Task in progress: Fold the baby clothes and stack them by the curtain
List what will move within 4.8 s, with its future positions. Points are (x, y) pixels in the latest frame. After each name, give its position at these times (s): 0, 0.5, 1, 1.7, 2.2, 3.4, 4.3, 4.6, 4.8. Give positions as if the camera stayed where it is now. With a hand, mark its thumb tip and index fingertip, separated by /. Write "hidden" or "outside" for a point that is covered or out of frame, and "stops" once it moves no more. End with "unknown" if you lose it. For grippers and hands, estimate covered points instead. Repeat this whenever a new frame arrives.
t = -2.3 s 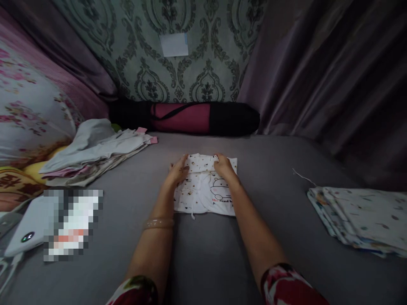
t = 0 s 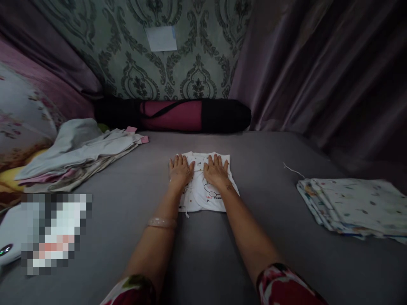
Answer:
white patterned baby shirt: (203, 182) (203, 182) (203, 182) (203, 182) (203, 182) (202, 183) (202, 173) (201, 167) (202, 165)
left hand: (193, 162)/(184, 157) (188, 162)/(180, 156) (200, 165)/(193, 157) (195, 166)/(192, 159) (192, 186)/(190, 173) (166, 206)/(172, 201) (170, 178)/(168, 177) (173, 162)/(171, 163) (173, 157)/(174, 157)
right hand: (206, 163)/(210, 156) (217, 161)/(226, 156) (206, 164)/(209, 156) (199, 168)/(198, 159) (205, 203)/(206, 186) (240, 208)/(229, 200) (237, 178)/(232, 175) (233, 165)/(229, 160) (231, 160)/(226, 153)

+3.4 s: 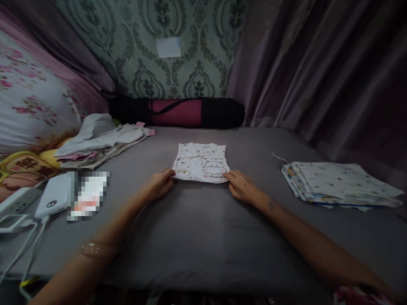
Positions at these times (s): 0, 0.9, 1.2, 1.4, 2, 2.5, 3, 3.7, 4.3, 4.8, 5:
white patterned baby shirt: (201, 164) (201, 155) (201, 152) stops
left hand: (171, 179)/(176, 177) (175, 157)/(173, 158) (177, 148)/(175, 149) (177, 144)/(178, 144) (181, 144)/(179, 146) (183, 143)/(180, 143) (198, 152)/(197, 147) (191, 151)/(188, 146) (188, 151)/(186, 146) stops
right hand: (231, 183)/(223, 178) (229, 159)/(226, 158) (228, 150)/(224, 147) (226, 148)/(223, 143) (225, 148)/(225, 146) (223, 143)/(224, 143) (200, 153)/(199, 146) (210, 152)/(214, 146) (214, 152)/(218, 146) (206, 151)/(210, 145) (205, 150)/(208, 144)

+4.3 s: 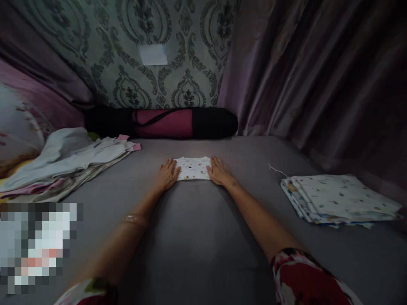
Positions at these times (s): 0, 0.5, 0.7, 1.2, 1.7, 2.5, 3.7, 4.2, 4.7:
left hand: (179, 169)/(176, 162) (179, 168)/(177, 162) (178, 168)/(176, 162) (175, 166)/(175, 161) (165, 160)/(171, 158) (163, 160)/(168, 157) (192, 167)/(190, 161) (190, 166)/(185, 159) (184, 163)/(178, 159)
right hand: (208, 168)/(212, 160) (199, 168)/(202, 159) (197, 166)/(200, 158) (186, 169)/(188, 161) (178, 168)/(181, 160) (167, 172)/(168, 160) (195, 168)/(194, 161) (200, 166)/(203, 158) (206, 164)/(212, 158)

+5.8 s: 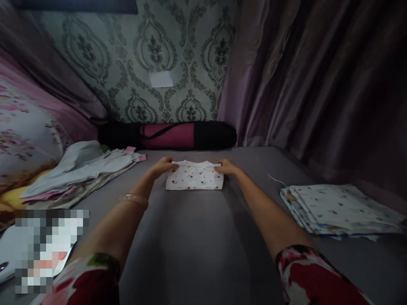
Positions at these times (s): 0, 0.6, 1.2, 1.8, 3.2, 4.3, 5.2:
white patterned baby shirt: (195, 175) (198, 204) (197, 215) stops
left hand: (178, 167)/(177, 166) (167, 207)/(175, 202) (171, 217)/(182, 208) (196, 211)/(196, 195) (179, 209)/(178, 195) (164, 200)/(170, 190) (167, 204)/(172, 191)
right hand: (217, 170)/(215, 168) (232, 202)/(222, 203) (223, 215)/(212, 210) (199, 210)/(196, 195) (214, 207)/(213, 194) (182, 212)/(181, 198) (166, 213)/(167, 197)

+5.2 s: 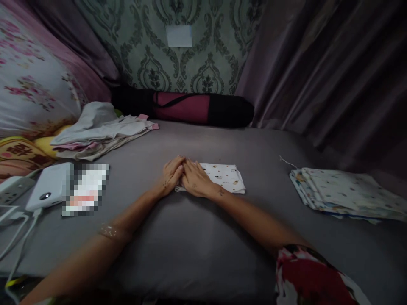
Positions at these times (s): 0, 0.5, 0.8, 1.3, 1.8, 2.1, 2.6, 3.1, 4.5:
white patterned baby shirt: (211, 178) (211, 178) (211, 178) (211, 178) (211, 180) (211, 181) (211, 181) (268, 177) (350, 189)
left hand: (182, 167)/(186, 158) (195, 184)/(199, 168) (194, 183)/(196, 169) (194, 182)/(193, 167) (188, 174)/(185, 163) (184, 171)/(178, 172) (193, 170)/(185, 172) unknown
right hand: (181, 175)/(181, 162) (202, 181)/(200, 168) (209, 179)/(211, 166) (215, 176)/(220, 165) (236, 162)/(232, 162) (240, 173)/(241, 181) (229, 180)/(231, 180) (298, 178)/(295, 178) (395, 193)/(398, 191)

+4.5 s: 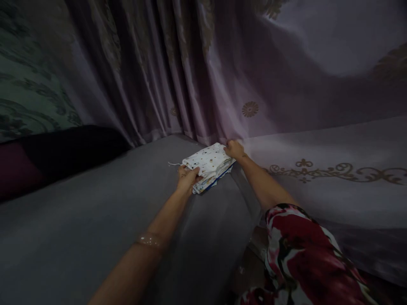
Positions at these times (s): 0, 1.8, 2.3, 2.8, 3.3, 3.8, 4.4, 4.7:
white patterned baby shirt: (207, 161) (186, 174) hidden hidden hidden hidden hidden hidden
left hand: (201, 166)/(188, 162) outside outside outside outside unknown

